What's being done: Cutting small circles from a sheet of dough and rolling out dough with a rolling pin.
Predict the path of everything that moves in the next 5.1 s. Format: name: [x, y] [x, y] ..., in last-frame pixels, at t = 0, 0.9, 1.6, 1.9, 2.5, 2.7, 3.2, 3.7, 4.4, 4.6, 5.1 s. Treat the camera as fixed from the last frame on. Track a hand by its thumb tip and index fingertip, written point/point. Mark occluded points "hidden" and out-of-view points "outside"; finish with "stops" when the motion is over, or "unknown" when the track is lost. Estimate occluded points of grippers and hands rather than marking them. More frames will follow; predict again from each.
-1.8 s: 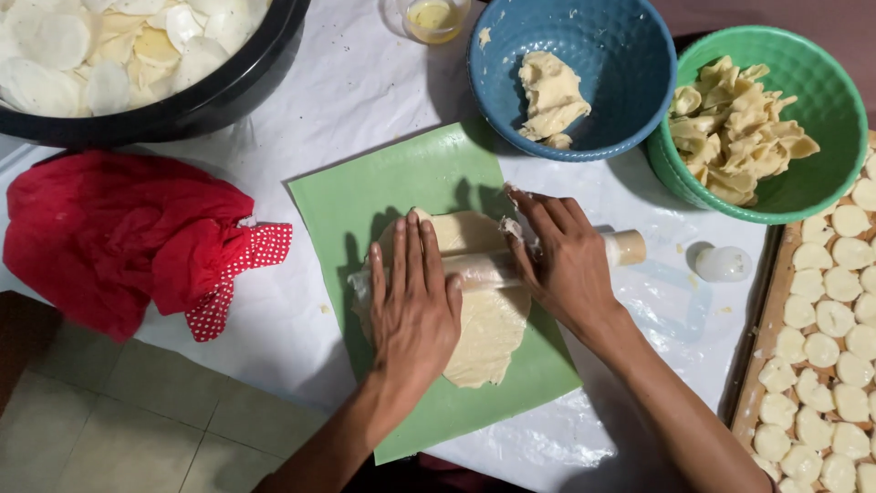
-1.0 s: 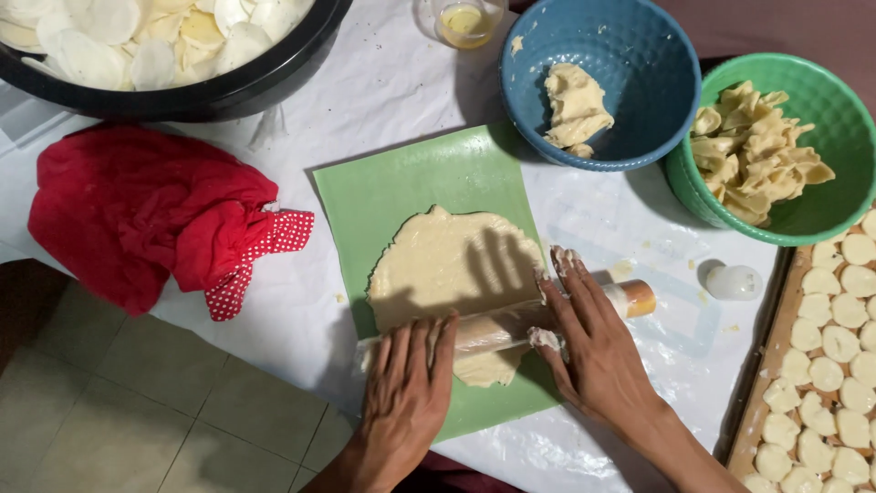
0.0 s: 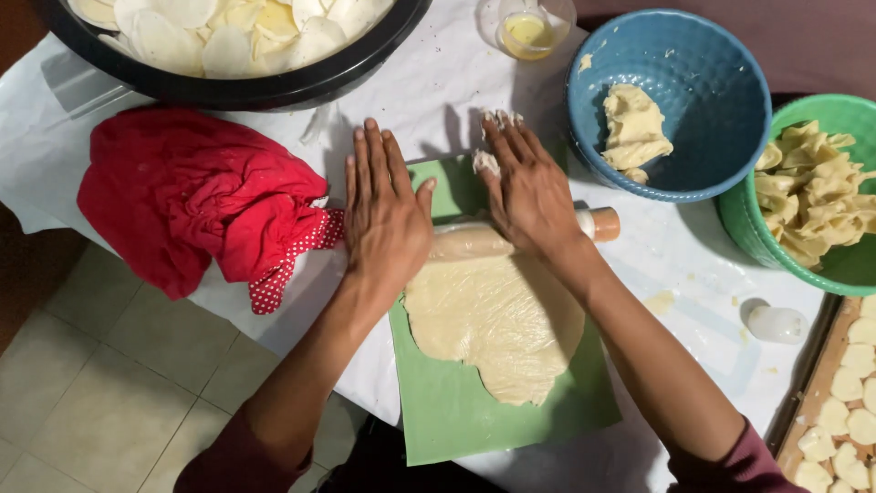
plastic-wrapped wooden rolling pin: [482, 241] [493, 306] [505, 304] [512, 368] [501, 289] [501, 261] [497, 234] [504, 256] [518, 348] [513, 303] [522, 262]
left hand: [432, 181]/[388, 135] [444, 273]/[409, 221] [463, 265]/[424, 216] [478, 408]/[446, 346] [476, 300]/[441, 238] [475, 274]/[448, 220] [473, 221]/[444, 169] [461, 217]/[431, 164] [473, 371]/[461, 314] [464, 317]/[463, 264] [469, 208]/[439, 152]
right hand: [474, 166]/[483, 123] [505, 273]/[534, 207] [516, 275]/[537, 213] [540, 421]/[556, 356] [528, 301]/[547, 237] [512, 276]/[527, 215] [502, 234]/[512, 173] [505, 228]/[526, 165] [537, 374]/[551, 312] [530, 326]/[545, 262] [542, 233]/[548, 173]

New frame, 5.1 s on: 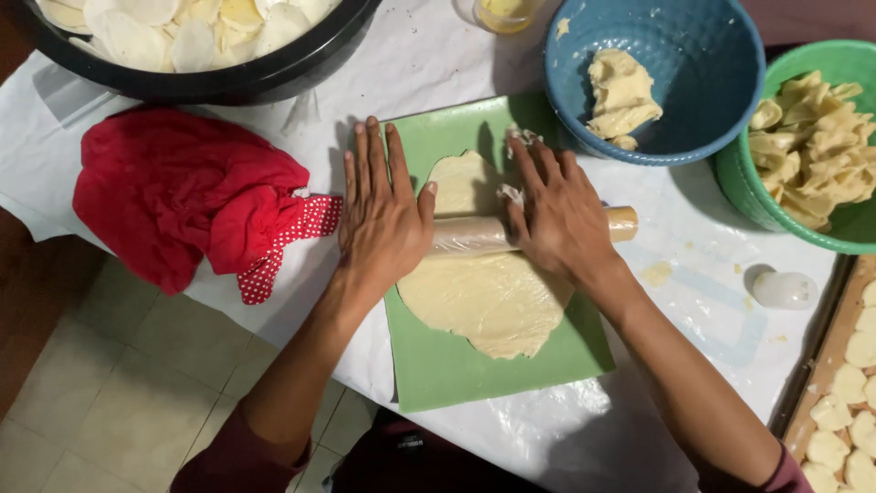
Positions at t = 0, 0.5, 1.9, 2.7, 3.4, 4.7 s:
plastic-wrapped wooden rolling pin: [490, 234] [496, 281] [486, 263] [493, 280] [492, 280] [492, 300]
left hand: [431, 184]/[394, 128] [448, 309]/[422, 261] [429, 251]/[393, 195] [450, 322]/[420, 266] [452, 308]/[425, 246] [413, 370]/[383, 311]
right hand: [509, 203]/[510, 140] [515, 297]/[522, 244] [514, 239]/[517, 179] [520, 313]/[533, 247] [519, 307]/[536, 238] [529, 328]/[539, 274]

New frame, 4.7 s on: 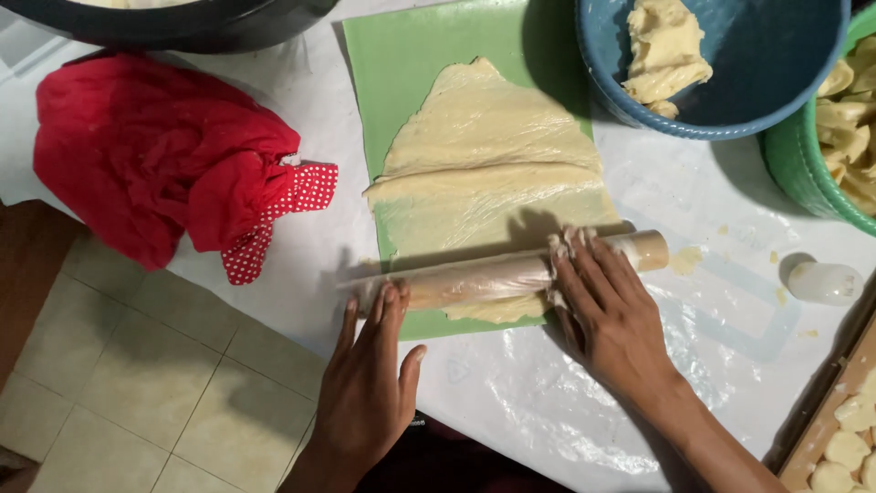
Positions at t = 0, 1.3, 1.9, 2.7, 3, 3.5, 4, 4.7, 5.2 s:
plastic-wrapped wooden rolling pin: [506, 275] [490, 318] [473, 231] [498, 290] [486, 210] [359, 131] [367, 106] [385, 152] [353, 169]
left hand: [421, 347]/[390, 284] [424, 342]/[436, 295] [421, 193]/[363, 138] [431, 313]/[447, 267] [389, 276]/[378, 195] [339, 231]/[304, 165] [366, 196]/[341, 145] [381, 246]/[359, 195] [354, 254]/[333, 225]
right hand: [544, 305]/[558, 248] [581, 335]/[587, 297] [530, 194]/[536, 121] [574, 317]/[568, 264] [600, 284]/[620, 251] [493, 4]/outside outside [494, 186]/[506, 159] [628, 161]/[676, 113]

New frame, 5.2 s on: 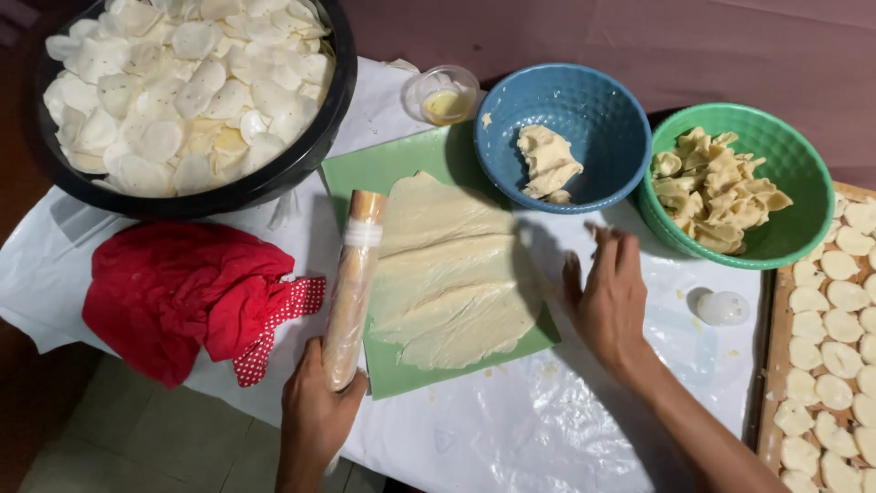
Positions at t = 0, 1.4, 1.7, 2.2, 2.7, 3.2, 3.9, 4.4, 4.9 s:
plastic-wrapped wooden rolling pin: [349, 301] [516, 283] [525, 313] [528, 311] [523, 315] [531, 302] [540, 318] [517, 295] [526, 283]
small translucent white cutter cup: [723, 308] [723, 308] [723, 308] [723, 308] [723, 308] [723, 308] [723, 308] [723, 308] [593, 339]
left hand: [359, 377]/[337, 353] [517, 283]/[499, 250] [508, 328]/[497, 279] [516, 290]/[493, 242] [514, 295]/[493, 247] [524, 274]/[500, 224] [519, 314]/[500, 266] [501, 241]/[462, 198] [510, 221]/[465, 182]
right hand: [570, 259]/[591, 222] [575, 267]/[601, 223] [566, 329]/[589, 278] [572, 304]/[596, 253] [573, 307]/[594, 263] [578, 294]/[602, 246] [579, 333]/[596, 282] [676, 305]/[705, 278] [589, 350]/[616, 318]

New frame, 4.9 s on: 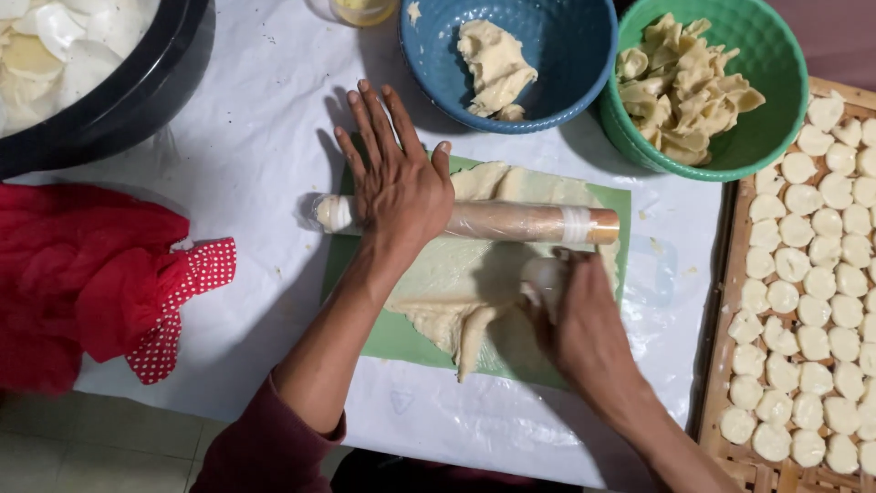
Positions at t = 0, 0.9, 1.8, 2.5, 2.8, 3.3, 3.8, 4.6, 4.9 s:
plastic-wrapped wooden rolling pin: [468, 219] [468, 221] [470, 225] [472, 227] [473, 226] [476, 273] [460, 340] [455, 319] [469, 355]
small translucent white cutter cup: [543, 279] [621, 265] [655, 282] stops
left hand: [446, 145]/[385, 94] [446, 148]/[384, 95] [450, 151]/[388, 94] [453, 153]/[392, 95] [453, 152]/[396, 96] [450, 292]/[444, 233] [423, 369]/[428, 316] [443, 307]/[404, 249] [417, 396]/[431, 343]
right hand: [539, 291]/[568, 253] [604, 266]/[635, 248] [527, 291]/[524, 258] [520, 303]/[530, 249] [538, 304]/[540, 255] [563, 295]/[559, 236] [533, 362]/[546, 298] [513, 298]/[539, 229] [527, 386]/[547, 326]

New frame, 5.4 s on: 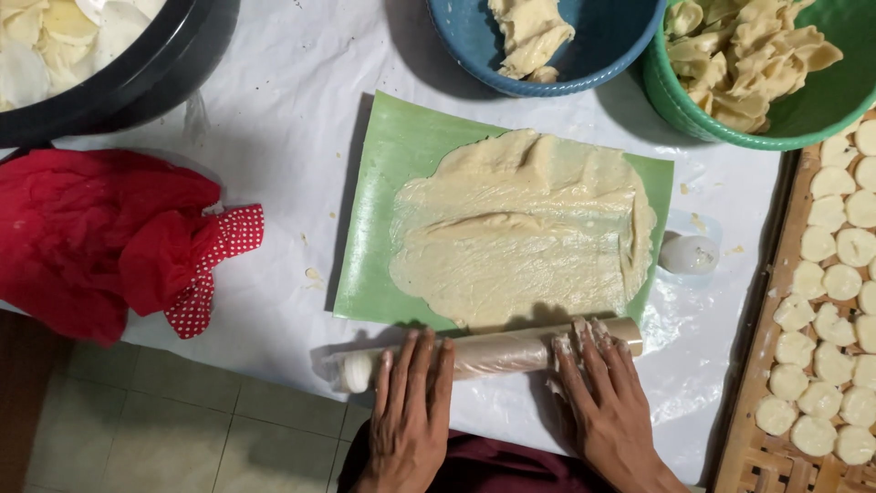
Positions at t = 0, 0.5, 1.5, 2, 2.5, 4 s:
plastic-wrapped wooden rolling pin: [490, 353] [468, 257] [366, 246] [375, 241] [367, 252] [470, 211]
left hand: [444, 394]/[446, 345] [455, 208]/[399, 148] [369, 310]/[316, 275] [378, 305]/[331, 275] [366, 301]/[322, 266] [453, 202]/[419, 147]
right hand: [562, 391]/[562, 345] [514, 204]/[541, 132] [574, 175]/[633, 140] [458, 216]/[511, 159] [536, 303]/[527, 254] [519, 213]/[546, 151]

